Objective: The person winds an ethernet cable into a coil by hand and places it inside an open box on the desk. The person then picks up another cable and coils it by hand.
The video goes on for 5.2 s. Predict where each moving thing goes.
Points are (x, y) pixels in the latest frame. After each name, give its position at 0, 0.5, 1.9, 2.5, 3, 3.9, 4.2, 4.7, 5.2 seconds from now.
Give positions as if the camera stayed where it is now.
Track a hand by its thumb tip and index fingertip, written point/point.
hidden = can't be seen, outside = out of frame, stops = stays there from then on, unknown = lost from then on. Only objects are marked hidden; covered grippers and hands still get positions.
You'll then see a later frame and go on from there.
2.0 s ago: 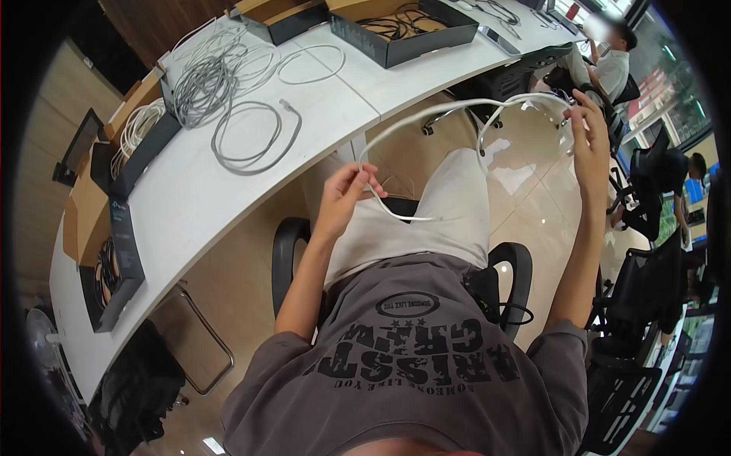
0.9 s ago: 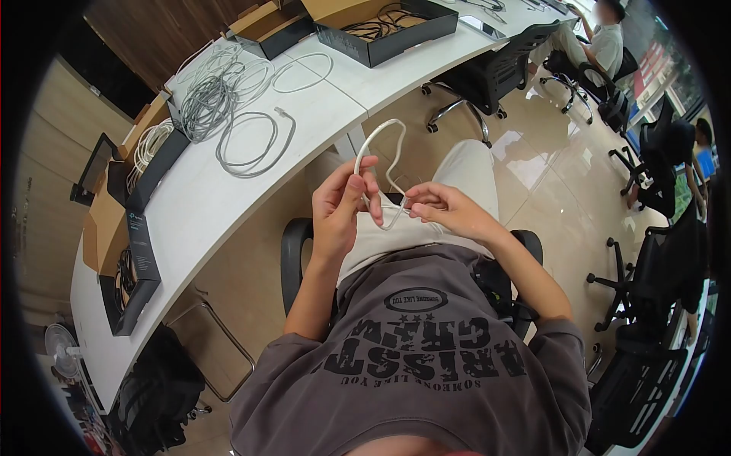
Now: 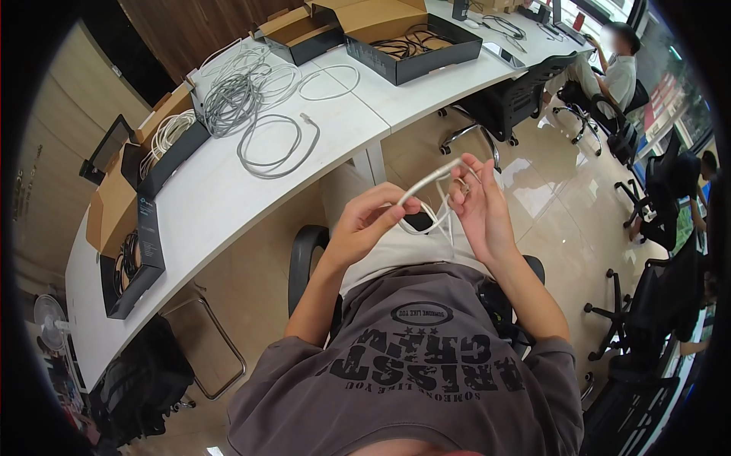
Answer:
white ethernet cable: (432, 194) (450, 223) (425, 210) (437, 196) (432, 189) (416, 189) (432, 166) (437, 175) (414, 183)
left hand: (404, 212)/(416, 208) (422, 237)/(411, 166) (409, 206)/(406, 207) (406, 217)/(406, 195) (396, 193)/(424, 190) (360, 172)/(390, 178) (407, 192)/(414, 184) (394, 187)/(416, 190) (359, 185)/(383, 190)
right hand: (479, 165)/(463, 159) (460, 220)/(445, 212) (450, 203)/(445, 164) (486, 152)/(484, 191) (484, 153)/(469, 177) (444, 196)/(435, 200) (455, 179)/(446, 181) (445, 187)/(434, 187) (428, 209)/(418, 197)

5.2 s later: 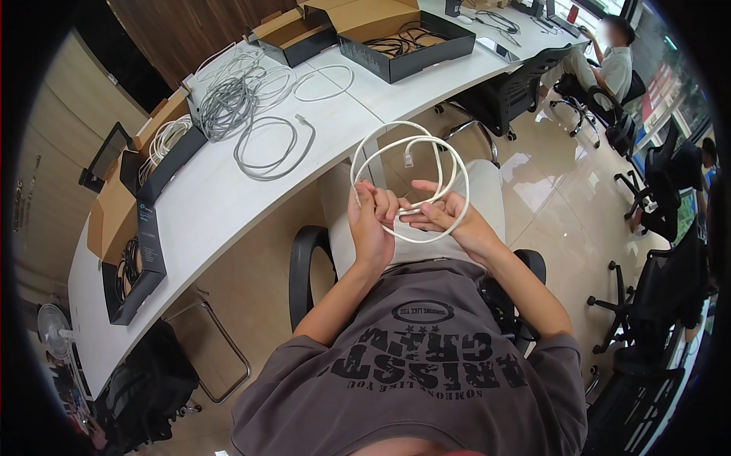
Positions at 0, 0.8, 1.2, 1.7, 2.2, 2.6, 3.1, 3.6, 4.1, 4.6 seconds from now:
white ethernet cable: (409, 180) (421, 192) (423, 202) (428, 215) (417, 202) (437, 201) (422, 226) (407, 195) (399, 195) (391, 189)
left hand: (354, 183)/(378, 188) (373, 179)/(391, 194) (379, 183)/(397, 212) (400, 184)/(417, 203) (366, 176)/(373, 203) (379, 175)/(411, 202) (395, 182)/(395, 214) (355, 171)/(364, 202) (343, 173)/(359, 202) (339, 185)/(362, 207)
right hand: (424, 205)/(413, 194) (468, 183)/(463, 155) (456, 182)/(450, 156) (448, 195)/(444, 171) (455, 204)/(426, 199) (481, 176)/(465, 196) (434, 187)/(431, 211) (460, 193)/(440, 220) (452, 195)/(420, 195) (450, 171)/(424, 187)

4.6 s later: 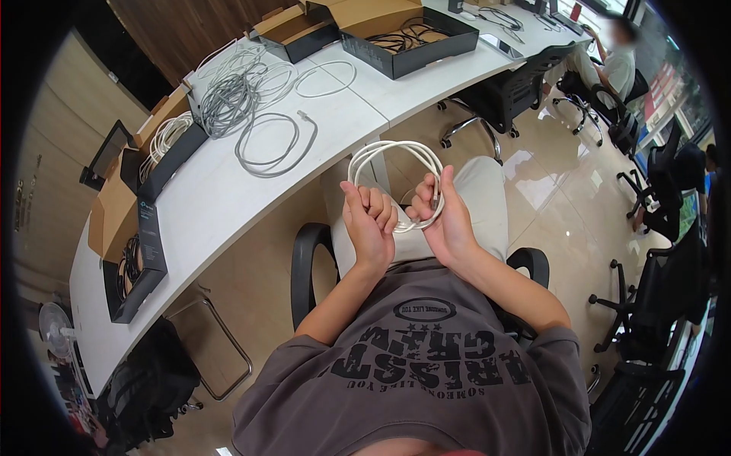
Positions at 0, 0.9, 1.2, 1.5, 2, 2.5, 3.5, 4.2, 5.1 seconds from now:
white ethernet cable: (395, 186) (213, 121) (164, 126) (145, 139) (146, 164) (135, 159) hidden hidden hidden
white ethernet cable: (419, 204) (419, 204) (419, 204) (419, 204) (419, 204) (419, 204) (419, 204) (419, 204) (432, 191)
left hand: (342, 182)/(366, 204) (195, 140)/(186, 130) (152, 140)/(146, 136) (139, 155)/(135, 155) (139, 169)/(137, 173) (140, 156)/(139, 158) (433, 197)/(431, 194) (408, 243)/(405, 243) (425, 190)/(422, 188)
right hand: (454, 168)/(428, 184) (231, 80)/(227, 95) (175, 94)/(175, 102) (146, 116)/(145, 119) (144, 151)/(148, 153) (128, 151)/(128, 144) (481, 177)/(477, 181) (458, 164)/(449, 166) (460, 187)/(460, 184)

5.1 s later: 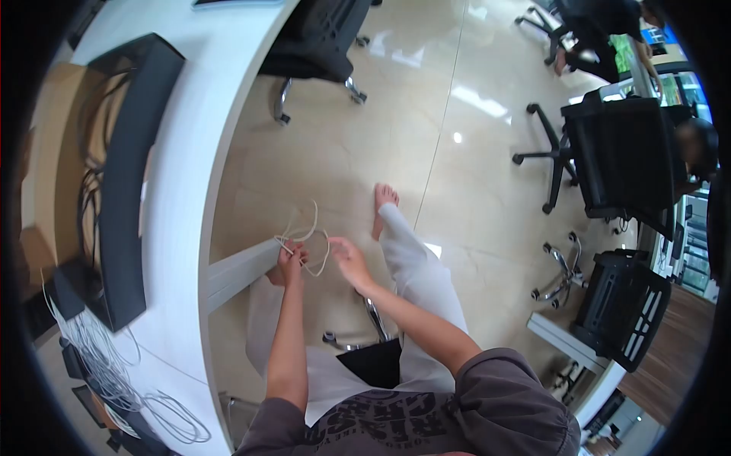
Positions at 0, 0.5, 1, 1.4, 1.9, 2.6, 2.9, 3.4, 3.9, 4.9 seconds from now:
white ethernet cable: (304, 242) (352, 350) (440, 329) (465, 297) (458, 306) (456, 331) (450, 361) (357, 445) (360, 451) (364, 421)
left hand: (296, 247)/(291, 240) (383, 398)/(382, 392) (336, 455)/(323, 455) (332, 454)/(303, 444) (280, 441)/(254, 423) outside (363, 455)/outside (353, 453)/(348, 444) outside outside/(358, 450)
right hand: (331, 249)/(328, 240) (368, 363)/(362, 357) (506, 345)/(494, 336) (519, 348)/(508, 356) (514, 342)/(507, 351) (512, 363)/(501, 355) (490, 397)/(486, 386) outside outside outside

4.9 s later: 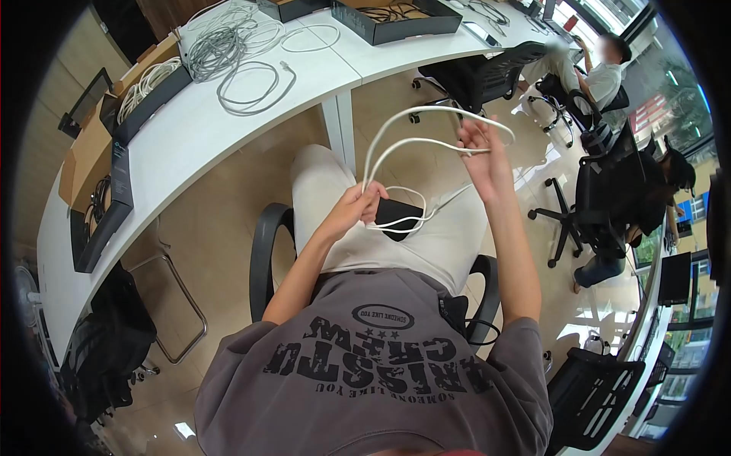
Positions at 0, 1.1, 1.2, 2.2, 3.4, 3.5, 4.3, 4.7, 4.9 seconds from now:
white ethernet cable: (425, 165) (387, 172) (391, 169) (424, 198) (400, 198) (404, 194) (426, 161) (419, 169) (415, 178)
left hand: (375, 184)/(385, 199) (345, 166)/(350, 174) (349, 170)/(347, 177) (384, 212)/(374, 195) (370, 175)/(376, 167) (379, 183)/(382, 174) (394, 194)/(402, 170) (385, 190)/(404, 182) (377, 185)/(398, 179)
right hand: (489, 121)/(478, 120) (472, 173)/(471, 154) (484, 158)/(483, 137) (453, 178)/(470, 173) (439, 223)/(434, 218) (444, 207)/(439, 203) (424, 187)/(424, 182) (399, 202)/(401, 196) (417, 194)/(429, 166)

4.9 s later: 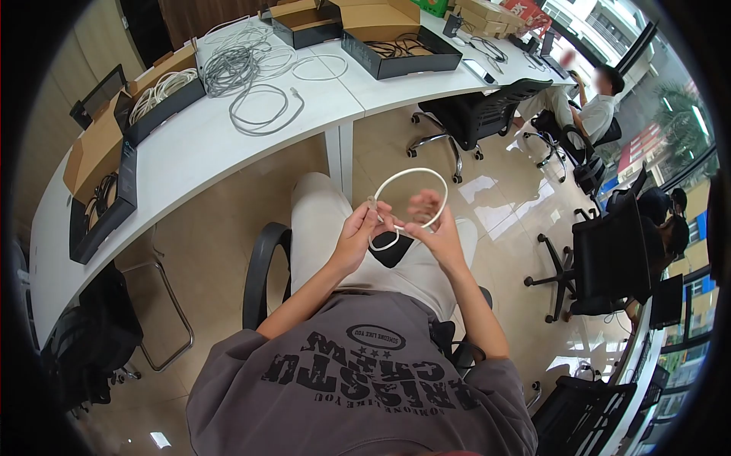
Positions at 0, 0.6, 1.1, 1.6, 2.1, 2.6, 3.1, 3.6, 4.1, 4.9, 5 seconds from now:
white ethernet cable: (408, 205) (400, 233) (406, 220) (398, 220) (402, 248) (410, 229) (398, 214) (401, 225) (408, 209) (400, 206) (396, 207)
left hand: (373, 209)/(392, 206) (397, 238)/(394, 194) (392, 226)/(400, 204) (364, 202)/(374, 221) (392, 225)/(390, 241) (390, 235)/(394, 233) (365, 200)/(391, 198) (375, 206)/(392, 208) (388, 223)/(399, 219) (359, 204)/(384, 194) (351, 198)/(374, 185)
right hand: (409, 220)/(421, 195) (400, 233)/(401, 235) (432, 197)/(421, 205) (426, 200)/(413, 209) (409, 210)/(409, 245) (418, 210)/(425, 234) (431, 189)/(419, 209) (423, 210)/(405, 210) (446, 182)/(432, 203) (443, 183)/(425, 195) (438, 182)/(421, 196)

